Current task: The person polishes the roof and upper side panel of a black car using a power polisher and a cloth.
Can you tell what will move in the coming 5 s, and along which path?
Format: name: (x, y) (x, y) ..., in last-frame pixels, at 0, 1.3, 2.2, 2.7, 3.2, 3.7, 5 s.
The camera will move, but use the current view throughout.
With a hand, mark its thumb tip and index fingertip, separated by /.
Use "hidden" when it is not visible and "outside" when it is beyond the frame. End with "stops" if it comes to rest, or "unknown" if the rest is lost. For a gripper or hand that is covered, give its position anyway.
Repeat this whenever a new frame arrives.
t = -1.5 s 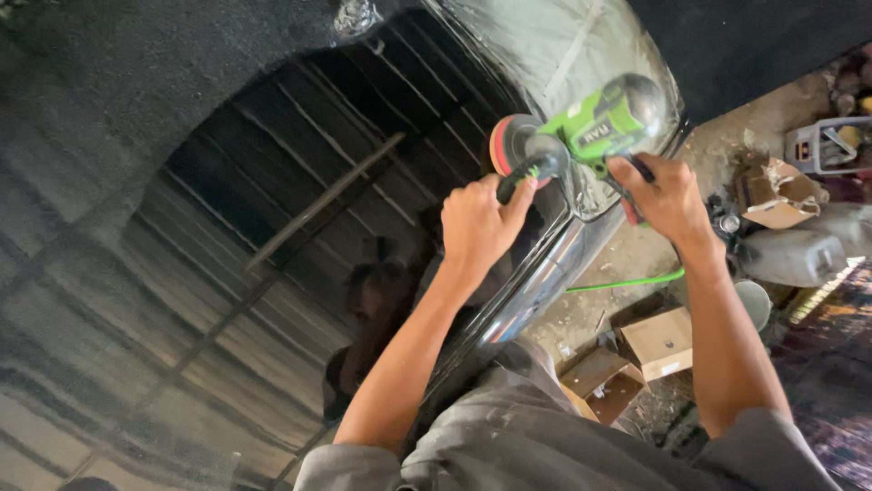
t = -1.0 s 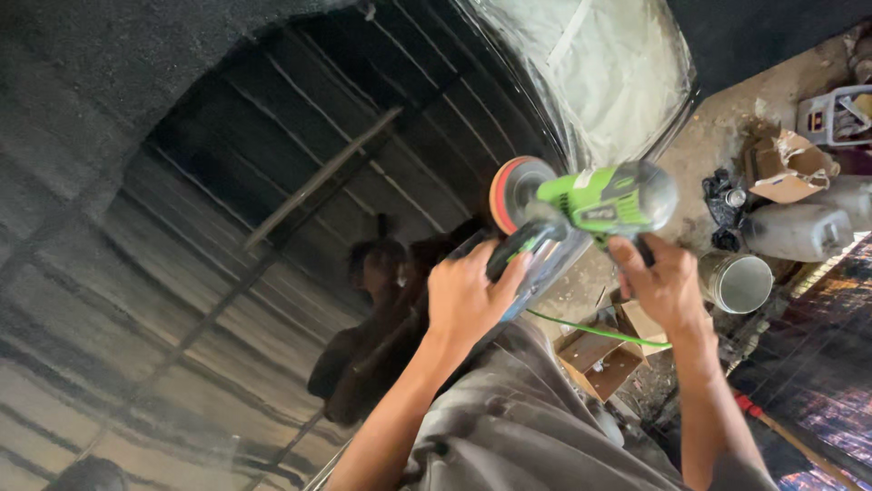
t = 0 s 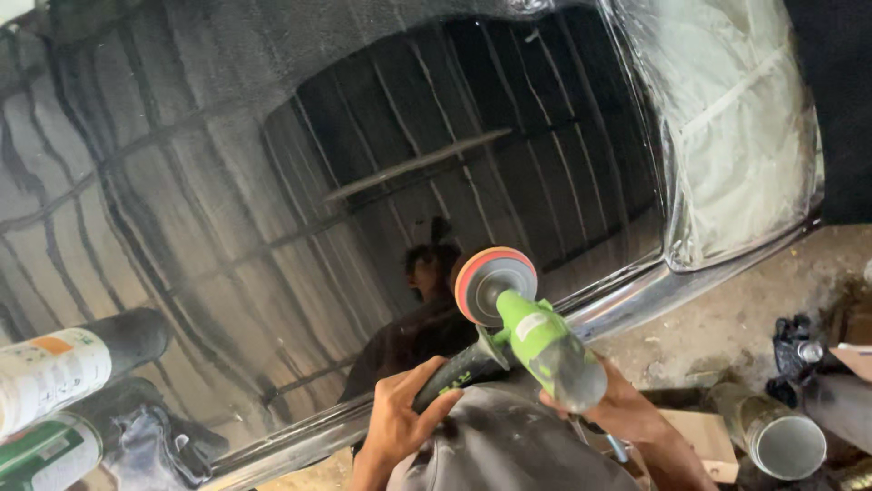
green power polisher: (527, 327) (453, 231) (463, 214) (441, 264) (413, 272) (429, 233) (361, 228)
left hand: (460, 389)/(445, 355) (288, 354)/(277, 368) (287, 363)/(282, 373) (273, 357)/(264, 362) (271, 352)/(264, 364) (283, 339)/(278, 356) (288, 327)/(282, 348)
right hand: (548, 396)/(550, 370) (461, 274)/(456, 256) (443, 270)/(448, 237) (404, 308)/(420, 290) (374, 309)/(392, 287) (394, 279)/(408, 254) (368, 312)/(337, 276)

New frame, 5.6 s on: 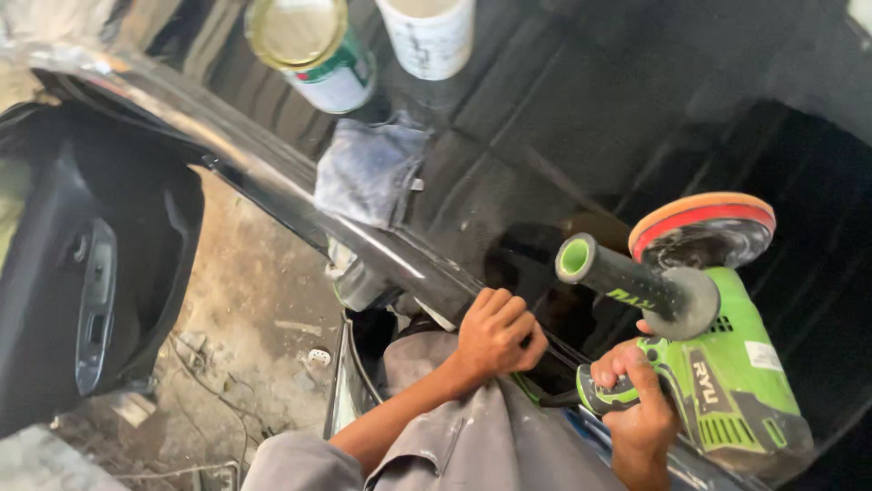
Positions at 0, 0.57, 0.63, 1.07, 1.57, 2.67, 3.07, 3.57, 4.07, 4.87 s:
green power polisher: (711, 334) (621, 276) (588, 266) (44, 109) hidden (322, 9) (288, 3) outside outside outside
green tin of polishing compound: (313, 52) (313, 52) (313, 52) (313, 52) (313, 52) (313, 52) (313, 52) (313, 52) (313, 52) outside
white plastic tub: (429, 30) (429, 30) (429, 30) (429, 30) (429, 30) (429, 30) (429, 30) (429, 30) (429, 30) outside
left hand: (534, 324)/(521, 333) (500, 425)/(476, 328) (491, 444)/(459, 325) outside outside (301, 22)/outside (251, 22)/outside outside outside outside
right hand: (633, 355)/(642, 326) (504, 339)/(493, 342) (471, 335)/(461, 332) (227, 163)/(150, 173) (332, 231)/(317, 135) (538, 143)/(551, 110) (287, 24)/outside outside outside outside

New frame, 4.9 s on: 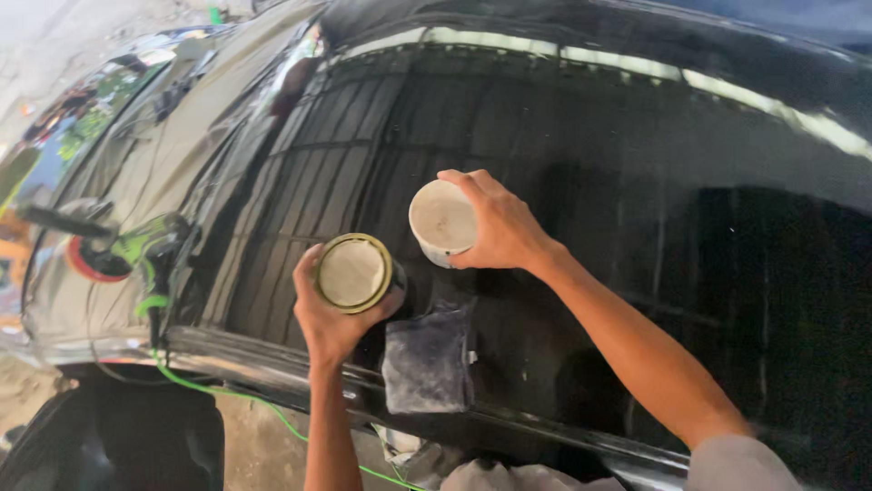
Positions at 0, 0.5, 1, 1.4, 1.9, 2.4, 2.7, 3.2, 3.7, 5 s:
green tin of polishing compound: (357, 274) (718, 283) outside outside outside outside outside stops
white plastic tub: (444, 222) (702, 307) outside outside outside outside outside hidden hidden outside
blue-grey cloth: (429, 360) (429, 360) (429, 360) (429, 360) (429, 360) (429, 360) (429, 360) (429, 360) (515, 400) outside
left hand: (394, 294)/(317, 247) (643, 313)/(597, 222) outside outside outside outside outside (502, 365)/(465, 324) (506, 394)/(490, 373) (789, 451)/(838, 410)
right hand: (452, 261)/(445, 174) (749, 347)/(845, 272) outside outside outside outside outside (648, 328)/(645, 293) (528, 381)/(533, 359) outside

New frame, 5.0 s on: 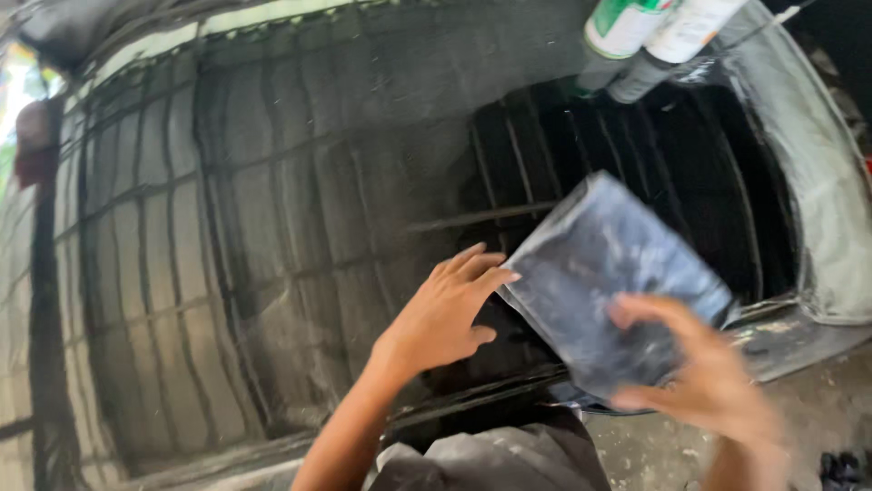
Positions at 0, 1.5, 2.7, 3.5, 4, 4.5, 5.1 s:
blue-grey cloth: (616, 280) outside (576, 162) (673, 238) (330, 409) (524, 327) (554, 211)
left hand: (501, 324)/(516, 267) outside/(202, 447) (348, 415)/(343, 365) (261, 349)/(229, 312) (335, 367)/(342, 301) (486, 317)/(480, 279) (384, 332)/(315, 298)
right hand: (614, 404)/(616, 304) outside (508, 166)/(542, 137) (519, 262)/(526, 244) (325, 434)/(324, 435) (580, 290)/(595, 270) (528, 194)/(575, 173)

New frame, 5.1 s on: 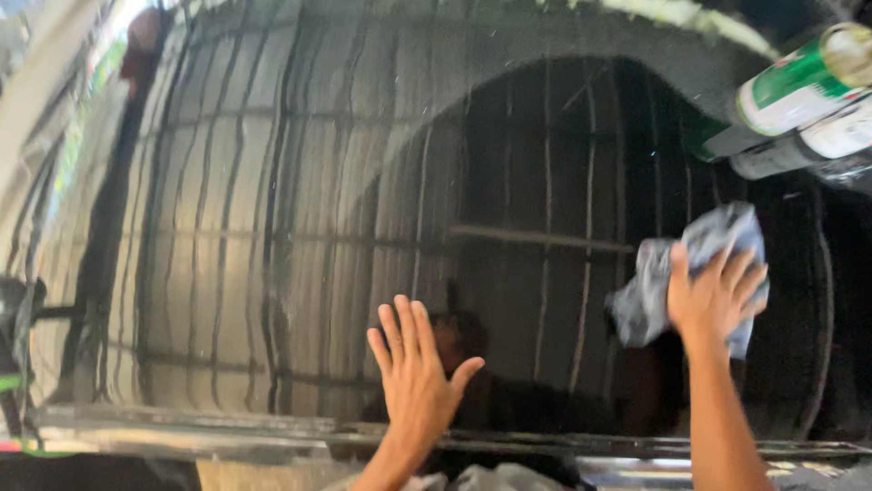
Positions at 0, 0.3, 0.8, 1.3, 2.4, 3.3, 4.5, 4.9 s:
blue-grey cloth: (695, 277) (671, 169) (588, 247) (477, 19) (556, 297) (547, 351) (513, 307) (508, 301)
left hand: (482, 358)/(424, 303) (485, 347)/(425, 291) (467, 358)/(434, 309) (350, 315)/(310, 297) (500, 328)/(502, 302) (550, 329)/(539, 309) (442, 235)/(433, 217) (468, 246)/(469, 211)
right hand: (672, 251)/(730, 241) (648, 144)/(705, 130) (556, 248)/(626, 199) (435, 37)/outside (600, 323)/(595, 300) (607, 295)/(594, 310) (589, 256)/(594, 215) (546, 258)/(551, 239)

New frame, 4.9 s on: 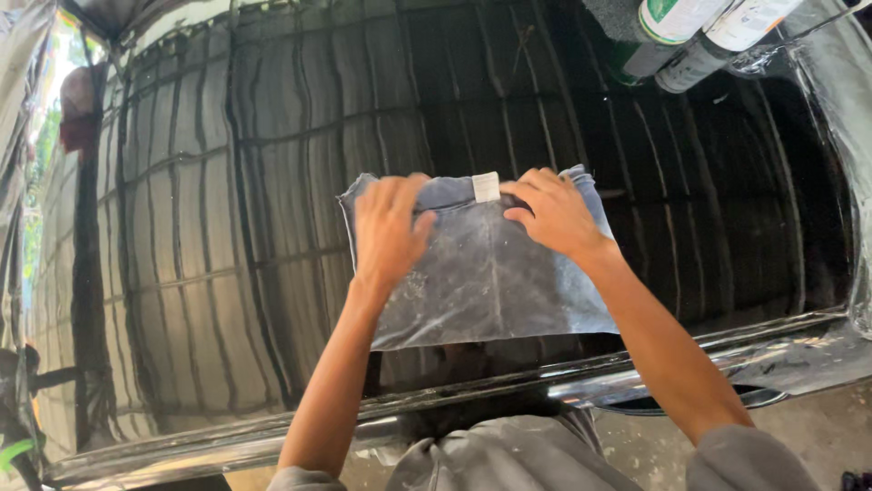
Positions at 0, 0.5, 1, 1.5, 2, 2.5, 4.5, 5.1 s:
blue-grey cloth: (480, 262) (503, 265) (527, 264) (472, 163) (479, 201) (631, 135) outside outside
left hand: (430, 219)/(422, 186) (480, 225)/(471, 212) (468, 297)/(433, 268) (351, 23)/outside (477, 206)/(450, 159) (633, 121)/(634, 74) outside outside
right hand: (506, 214)/(505, 195) (540, 215)/(556, 202) (647, 303)/(649, 271) (634, 29)/(644, 8) (473, 211)/(489, 171) (622, 125)/(653, 102) unknown

